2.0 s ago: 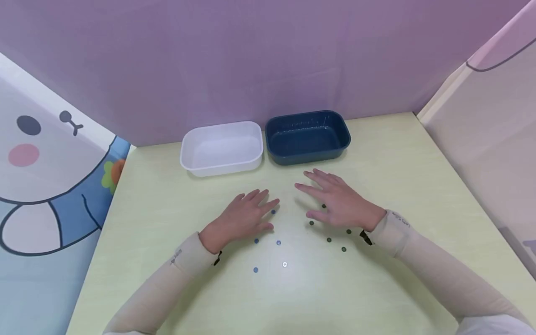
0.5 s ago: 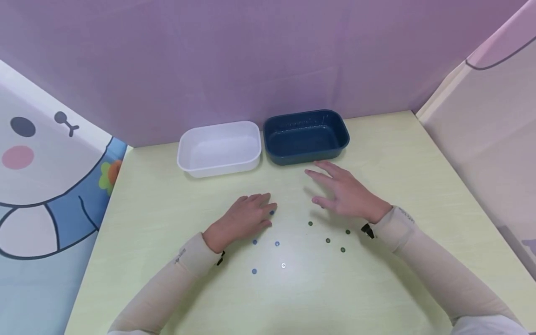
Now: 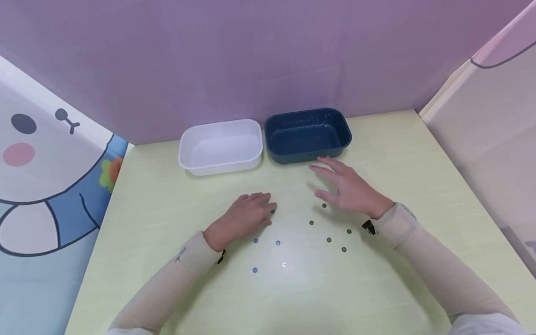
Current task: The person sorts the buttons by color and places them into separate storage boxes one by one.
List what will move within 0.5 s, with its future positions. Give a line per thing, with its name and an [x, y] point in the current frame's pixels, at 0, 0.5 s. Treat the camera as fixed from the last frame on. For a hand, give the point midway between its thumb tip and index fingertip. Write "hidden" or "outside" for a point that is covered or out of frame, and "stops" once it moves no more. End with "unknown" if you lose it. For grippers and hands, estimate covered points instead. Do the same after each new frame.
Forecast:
right hand: [312, 180] [321, 167]

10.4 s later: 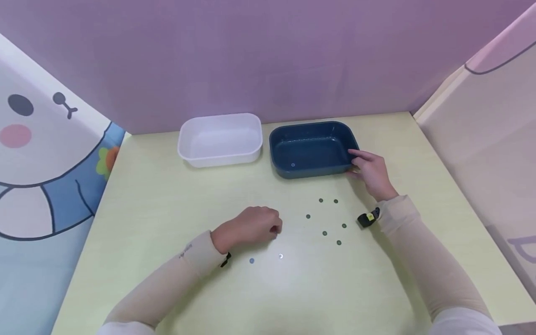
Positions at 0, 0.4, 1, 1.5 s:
small blue button: [276, 234] [277, 234] [283, 217] [294, 174]
left hand: [273, 236] [272, 236] [278, 217] [293, 175]

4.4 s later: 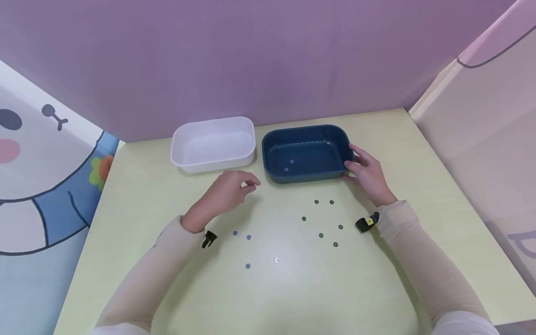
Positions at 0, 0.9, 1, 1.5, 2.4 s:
small blue button: [248, 237] [248, 237] [248, 237] [248, 237] [271, 193]
left hand: [255, 188] [248, 240] [247, 239] [247, 238] [270, 194]

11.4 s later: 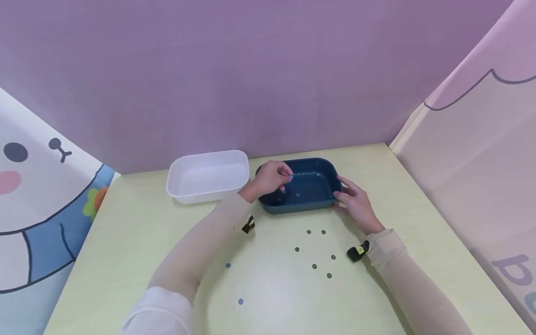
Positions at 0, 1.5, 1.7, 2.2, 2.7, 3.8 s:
left hand: [290, 177] [266, 209] [249, 229] [227, 258] stops

